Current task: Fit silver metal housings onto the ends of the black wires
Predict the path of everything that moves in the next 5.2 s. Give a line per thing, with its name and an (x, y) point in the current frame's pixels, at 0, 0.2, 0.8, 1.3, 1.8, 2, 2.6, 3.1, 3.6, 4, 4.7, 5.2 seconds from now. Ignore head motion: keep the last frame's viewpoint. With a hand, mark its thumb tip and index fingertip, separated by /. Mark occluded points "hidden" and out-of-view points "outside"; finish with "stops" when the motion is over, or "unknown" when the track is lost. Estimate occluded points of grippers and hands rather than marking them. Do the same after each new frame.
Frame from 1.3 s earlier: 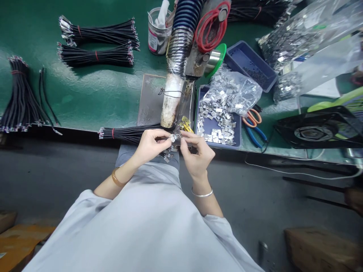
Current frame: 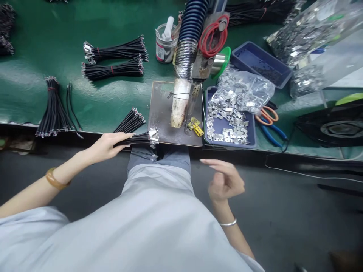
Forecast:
black wire bundle with red band: (127, 133) (111, 147) (109, 159) (142, 134) (142, 130) (141, 128) (147, 126) stops
left hand: (128, 145)/(134, 139) (119, 145)/(115, 148) (125, 151)/(120, 151) (156, 112)/(156, 113) (160, 129)/(160, 111) (166, 142)/(164, 126) (173, 133)/(170, 128) (173, 135)/(173, 127) (173, 134)/(173, 129) (174, 134)/(174, 132) (175, 140)/(176, 140) (179, 144)/(180, 147)
right hand: (215, 169)/(206, 167) (156, 177)/(155, 178) (135, 156)/(136, 152) (166, 134)/(158, 138) (190, 153)/(184, 150) (216, 150)/(224, 140) (208, 142)/(208, 145) (223, 145)/(224, 145) (211, 144)/(210, 143) (230, 129)/(232, 133) (228, 128)/(224, 129) (209, 138)/(210, 143)

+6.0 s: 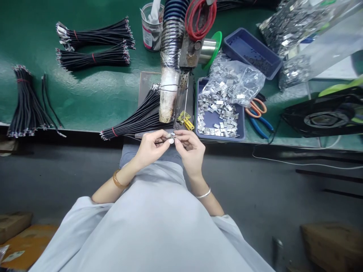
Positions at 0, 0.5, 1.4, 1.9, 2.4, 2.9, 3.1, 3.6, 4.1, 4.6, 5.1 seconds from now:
left hand: (175, 140)/(171, 144) (175, 137)/(170, 138) (173, 129)/(173, 134) (172, 129)/(172, 135) (172, 131)/(173, 136) (172, 135)/(174, 138) (173, 139)/(176, 141) (172, 132)/(174, 135) (171, 132)/(173, 136) (172, 141)/(173, 144) (173, 143)/(171, 145)
right hand: (174, 139)/(172, 141) (180, 142)/(176, 144) (178, 135)/(176, 138) (177, 134)/(176, 137) (177, 134)/(176, 137) (180, 136)/(180, 140) (185, 130)/(186, 135) (175, 134)/(174, 137) (175, 136)/(174, 142) (178, 133)/(181, 138) (175, 139)/(172, 143)

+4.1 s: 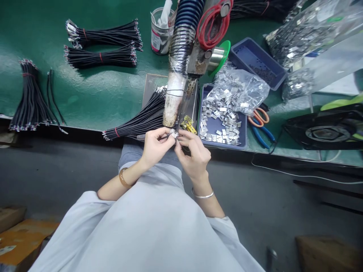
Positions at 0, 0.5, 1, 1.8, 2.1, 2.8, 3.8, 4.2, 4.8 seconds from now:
silver metal housing: (175, 134) (178, 142) (174, 143) (175, 133) (174, 133) (177, 154) hidden hidden hidden
silver metal housing: hidden hidden hidden hidden hidden hidden (189, 139) (175, 137) (175, 141)
left hand: (174, 136)/(175, 139) (174, 145)/(175, 148) (175, 147)/(173, 149) (174, 134)/(174, 138) (175, 133)/(175, 137) (172, 151)/(171, 154) (172, 142)/(174, 145) (176, 143)/(174, 143) (179, 145)/(175, 148)
right hand: (178, 140)/(176, 146) (181, 137)/(183, 142) (177, 143)/(174, 146) (180, 137)/(178, 141) (180, 137)/(178, 142) (245, 140)/(244, 138) (193, 138)/(197, 144) (178, 139)/(176, 142) (175, 141)/(175, 146)

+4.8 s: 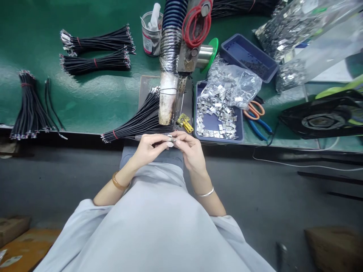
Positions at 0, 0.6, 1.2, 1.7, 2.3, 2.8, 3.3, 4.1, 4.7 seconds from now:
silver metal housing: (172, 139) (170, 138) (172, 137) (174, 138) (174, 133) (172, 130) (172, 131) (172, 135) (172, 130)
left hand: (176, 142)/(173, 147) (177, 142)/(167, 151) (178, 142)/(169, 147) (179, 140)/(170, 141) (177, 135)/(173, 139) (176, 131)/(173, 135) (174, 132)/(174, 135) (176, 137)/(173, 140) (175, 131)/(173, 136)
right hand: (172, 139)/(173, 144) (177, 137)/(173, 139) (174, 142)/(171, 145) (180, 144)/(176, 145) (175, 142)/(172, 145) (178, 134)/(176, 137) (177, 135)/(176, 139) (207, 142)/(207, 141) (178, 134)/(176, 138)

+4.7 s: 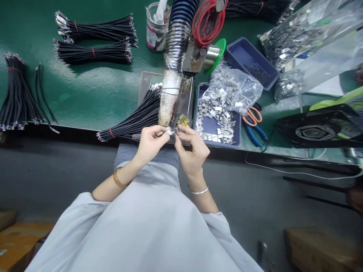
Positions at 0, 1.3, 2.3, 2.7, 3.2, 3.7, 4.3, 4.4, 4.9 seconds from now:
silver metal housing: (171, 131) (173, 145) (173, 134) (171, 132) (172, 133) hidden hidden hidden hidden
left hand: (174, 132)/(171, 138) (170, 149)/(167, 152) (178, 136)/(171, 139) (174, 133)/(172, 137) (175, 135)/(169, 140) (160, 140)/(162, 142) (168, 147)/(171, 150) (168, 145)/(170, 149) (175, 143)/(170, 143)
right hand: (176, 136)/(174, 139) (178, 142)/(173, 144) (177, 139)/(175, 144) (176, 136)/(175, 141) (178, 138)/(176, 143) (215, 126)/(219, 130) (213, 119)/(215, 122) (211, 121)/(213, 126) (173, 140)/(171, 142)

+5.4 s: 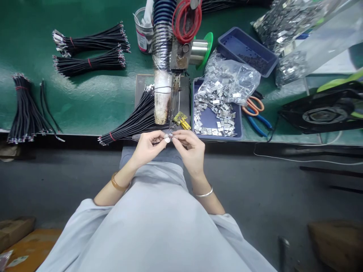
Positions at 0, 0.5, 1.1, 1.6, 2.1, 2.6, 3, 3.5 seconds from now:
left hand: (174, 140)/(169, 143) (172, 141)/(169, 145) (172, 140)/(168, 145) (172, 136)/(168, 139) (173, 132)/(169, 134) (169, 131)/(169, 134) stops
right hand: (173, 138)/(171, 140) (173, 139)/(170, 141) (173, 138)/(172, 140) (180, 139)/(179, 142) (175, 140)/(174, 145) (174, 138)/(172, 141) (173, 136)/(172, 139) (174, 135)/(172, 138)

